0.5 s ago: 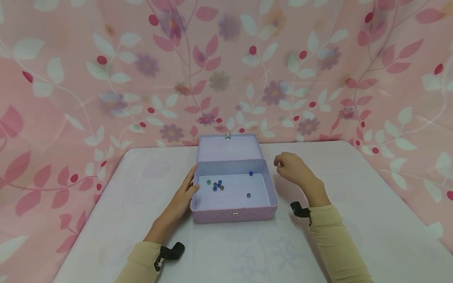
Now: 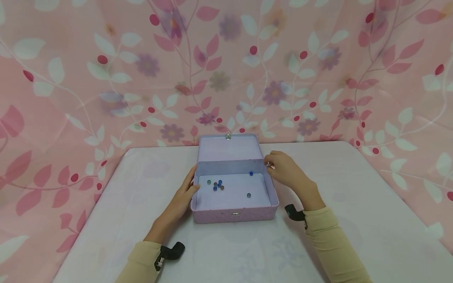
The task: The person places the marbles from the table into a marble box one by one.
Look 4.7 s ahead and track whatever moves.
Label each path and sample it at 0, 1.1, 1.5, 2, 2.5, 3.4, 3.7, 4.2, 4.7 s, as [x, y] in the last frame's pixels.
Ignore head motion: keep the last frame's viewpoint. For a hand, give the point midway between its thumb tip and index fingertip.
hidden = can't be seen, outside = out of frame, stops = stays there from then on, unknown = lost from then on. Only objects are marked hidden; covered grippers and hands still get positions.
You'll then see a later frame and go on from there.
blue glass marble: [268, 165] [246, 182] [242, 187] [241, 191] stops
right hand: [266, 167] [244, 184] [241, 192] [242, 194] [242, 195] [252, 174] [262, 167] [278, 163] [287, 166]

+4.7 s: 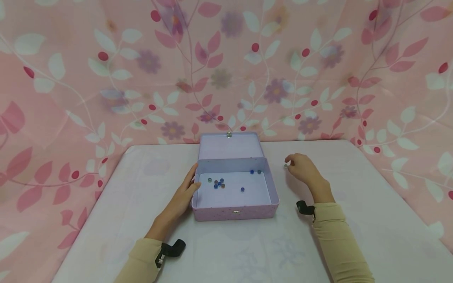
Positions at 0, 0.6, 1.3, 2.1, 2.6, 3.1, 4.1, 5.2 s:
green glass marble: hidden [290, 167] hidden hidden [286, 163] [271, 164] [248, 182] [231, 189]
right hand: [288, 165] [291, 168] [292, 173] [289, 172] [284, 166] [268, 167] [245, 186] [245, 185]

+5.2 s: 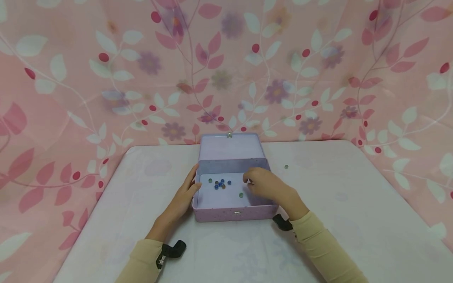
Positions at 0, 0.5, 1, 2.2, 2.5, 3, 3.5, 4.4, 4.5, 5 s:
green glass marble: [286, 167] [286, 167] [286, 167] [286, 167] [285, 166] hidden hidden [276, 165] [273, 165] [261, 172]
right hand: [245, 185] [254, 172] [272, 162] [285, 165] [286, 167] [288, 172] [286, 171] [274, 168] [272, 168] [258, 175]

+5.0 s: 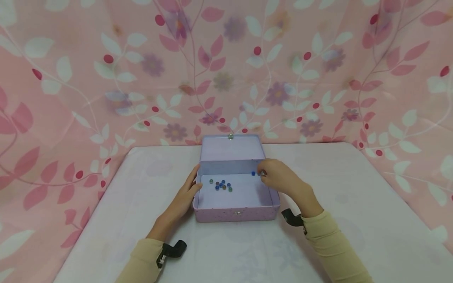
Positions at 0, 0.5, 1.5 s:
green glass marble: [262, 173] [250, 184] [246, 191]
right hand: [259, 177] [248, 189] [245, 196]

